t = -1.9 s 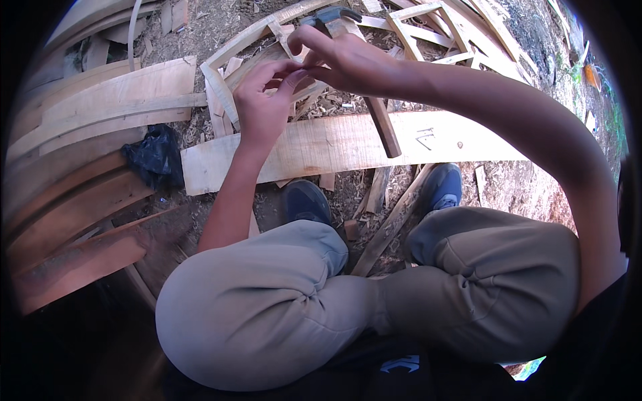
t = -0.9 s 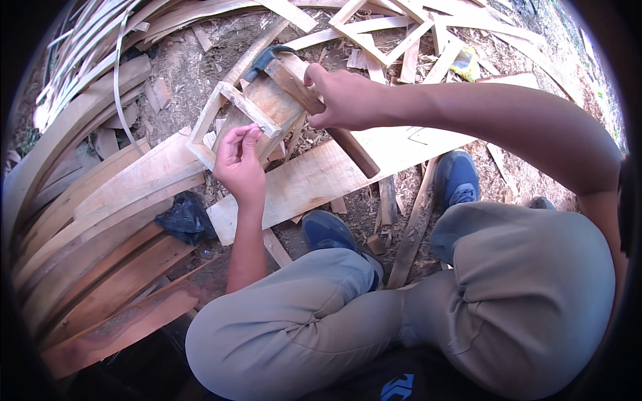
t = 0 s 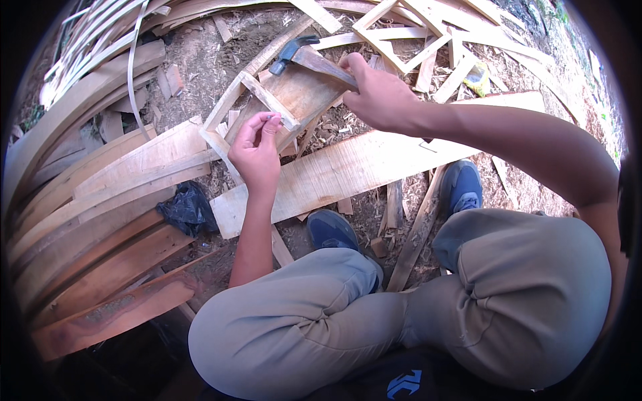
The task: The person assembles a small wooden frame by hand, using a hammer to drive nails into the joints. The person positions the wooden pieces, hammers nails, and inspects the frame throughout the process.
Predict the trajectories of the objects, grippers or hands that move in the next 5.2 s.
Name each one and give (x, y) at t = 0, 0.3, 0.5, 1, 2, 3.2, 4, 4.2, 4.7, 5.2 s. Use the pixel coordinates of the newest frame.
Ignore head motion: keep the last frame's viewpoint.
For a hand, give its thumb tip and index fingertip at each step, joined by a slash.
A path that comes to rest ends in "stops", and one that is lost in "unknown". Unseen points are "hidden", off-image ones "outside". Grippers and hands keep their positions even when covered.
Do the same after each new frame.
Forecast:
claw hammer with wooden handle: (333, 72) (327, 65) (303, 45) (305, 80) (301, 104) (288, 103) (295, 111) (301, 122) (298, 120) (301, 95)
small metal nail: (278, 118) (281, 118) (285, 113) (290, 106) (290, 108) (291, 110) stops
left hand: (275, 117)/(272, 113) (279, 119)/(276, 114) (283, 116)/(281, 110) (288, 110)/(285, 104) (289, 114)/(284, 108) (292, 114)/(286, 109) stops
right hand: (353, 95)/(352, 69) (344, 86)/(348, 74) (346, 70)/(339, 45) (361, 89)/(357, 64) (364, 107)/(350, 80) (364, 115)/(343, 82) (369, 118)/(344, 85) (368, 126)/(343, 96) (367, 124)/(343, 94) (373, 118)/(352, 85)

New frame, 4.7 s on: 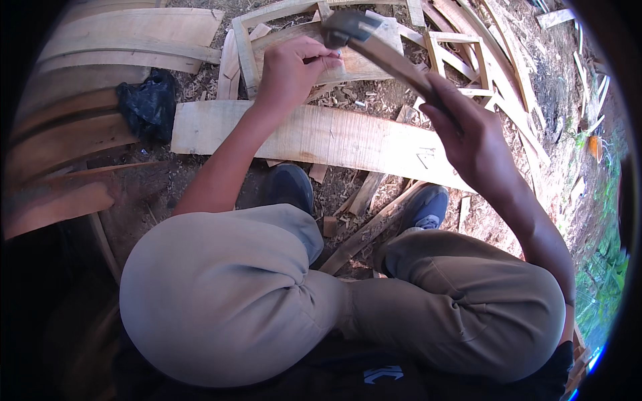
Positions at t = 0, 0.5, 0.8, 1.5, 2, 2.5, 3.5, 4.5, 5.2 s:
claw hammer with wooden handle: (399, 68) (416, 53) (403, 66) (423, 56) (407, 73) (405, 79) (401, 87) (397, 86) (430, 49)
left hand: (337, 62)/(333, 55) (337, 63)/(335, 54) (337, 63)/(335, 55) (331, 67)/(340, 57) (323, 67)/(340, 63) (334, 65)/(335, 61) (331, 70)/(332, 66) (333, 71)/(336, 67) (338, 75)/(340, 65)
right hand: (426, 112)/(427, 76) (432, 111)/(435, 76) (428, 117)/(429, 82) (444, 106)/(448, 76) (429, 118)/(431, 82) (433, 125)/(433, 86) (425, 132)/(428, 96) (427, 128)/(427, 92) (451, 105)/(456, 71)

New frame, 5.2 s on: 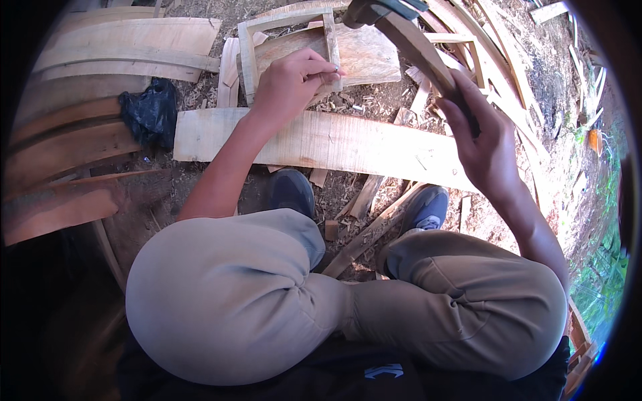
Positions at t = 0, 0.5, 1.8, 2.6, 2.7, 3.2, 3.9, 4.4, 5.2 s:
claw hammer with wooden handle: (421, 52) (419, 54) (397, 61) (405, 51) (395, 62) (406, 39) (393, 61) (395, 56) (411, 40)
left hand: (334, 81)/(337, 71) (326, 74)/(326, 44) (339, 74)/(342, 61) (340, 76)/(342, 61) (339, 75)/(343, 59) (339, 76)/(343, 59) (338, 74)/(341, 60) stops
right hand: (445, 105)/(448, 72) (442, 103)/(447, 74) (426, 107)/(425, 74) (430, 104)/(432, 70) (421, 107)/(422, 74) (431, 100)/(435, 65) (426, 106)/(426, 72) (425, 103)/(427, 73) (431, 96)/(436, 65)

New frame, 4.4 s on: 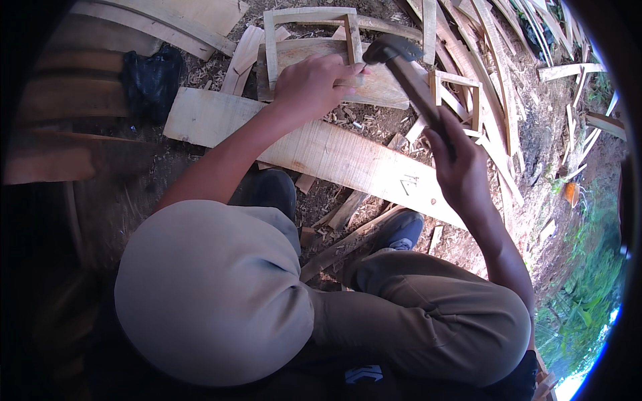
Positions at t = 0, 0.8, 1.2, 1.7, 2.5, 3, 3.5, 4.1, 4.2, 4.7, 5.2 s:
claw hammer with wooden handle: (413, 87) (435, 79) (425, 96) (415, 100) (423, 100) (415, 101) (409, 107) (421, 100) (443, 85) (428, 103) (451, 106)
left hand: (351, 90)/(360, 72) (347, 93)/(355, 72) (340, 99)/(356, 75) (346, 98)/(356, 84) (348, 99)/(358, 83) (349, 100)/(360, 85) (349, 97)/(359, 84) (350, 101)/(358, 85) (351, 101)/(360, 86) (357, 102)/(366, 75) (154, 78)/(127, 76)
right hand: (430, 136)/(437, 109) (439, 131)/(450, 105) (431, 139)/(436, 117) (426, 144)/(431, 120) (430, 149)/(441, 120) (431, 146)/(440, 115) (426, 148)/(431, 116) (436, 144)/(442, 118) (446, 140)/(456, 114) (440, 149)/(444, 124) (453, 152)/(455, 130)

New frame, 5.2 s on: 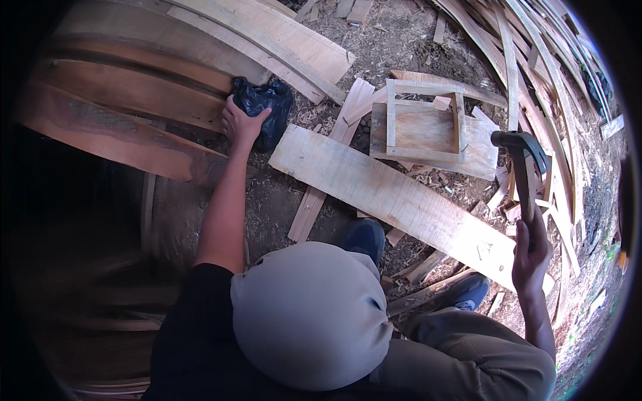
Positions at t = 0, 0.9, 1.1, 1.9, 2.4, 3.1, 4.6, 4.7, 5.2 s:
claw hammer with wooden handle: (527, 180) (524, 179) (526, 182) (521, 184) (519, 184) (516, 175) (501, 179) (504, 178) (504, 174)
black plastic bag: (264, 110) (246, 121) (248, 127) (256, 135) (236, 118) (249, 114) stops
left hand: (261, 108)/(233, 99) (245, 152)/(238, 147) (255, 159)/(246, 152) (257, 161)/(255, 155) (233, 145)/(230, 137) (441, 167)/(459, 129) (455, 165)/(459, 152) stops
right hand: (523, 225)/(528, 203) (522, 225)/(527, 202) (524, 226)/(529, 204) (520, 228)/(525, 205) (517, 227)/(524, 205) (514, 217)/(523, 198) (505, 222)/(517, 197) (508, 221)/(519, 196) (509, 219)/(520, 191)

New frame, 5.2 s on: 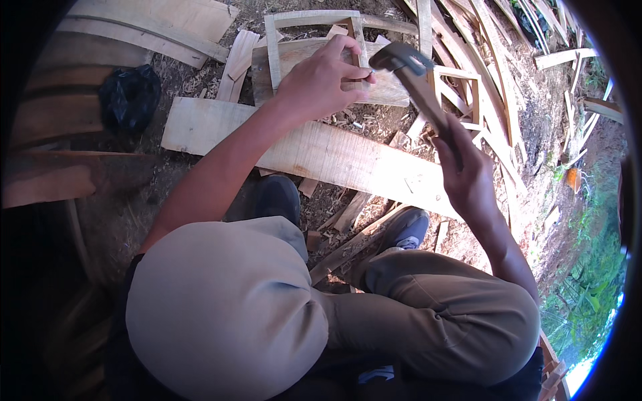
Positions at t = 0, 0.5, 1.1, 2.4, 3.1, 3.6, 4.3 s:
claw hammer with wooden handle: (423, 95) (458, 79) (431, 89) (424, 100) (433, 92) (433, 90) (464, 80)
left hand: (363, 96)/(361, 82) (358, 95)/(359, 63) (363, 97)/(363, 81) (364, 94)/(363, 78) (364, 91)/(366, 77) (362, 91)/(365, 65) (358, 92)/(366, 43)
right hand: (437, 144)/(446, 112) (449, 137)/(458, 107) (443, 142)/(450, 114) (438, 145)/(445, 116) (441, 141)/(448, 111) (439, 141)/(448, 112) (465, 142)/(467, 114)

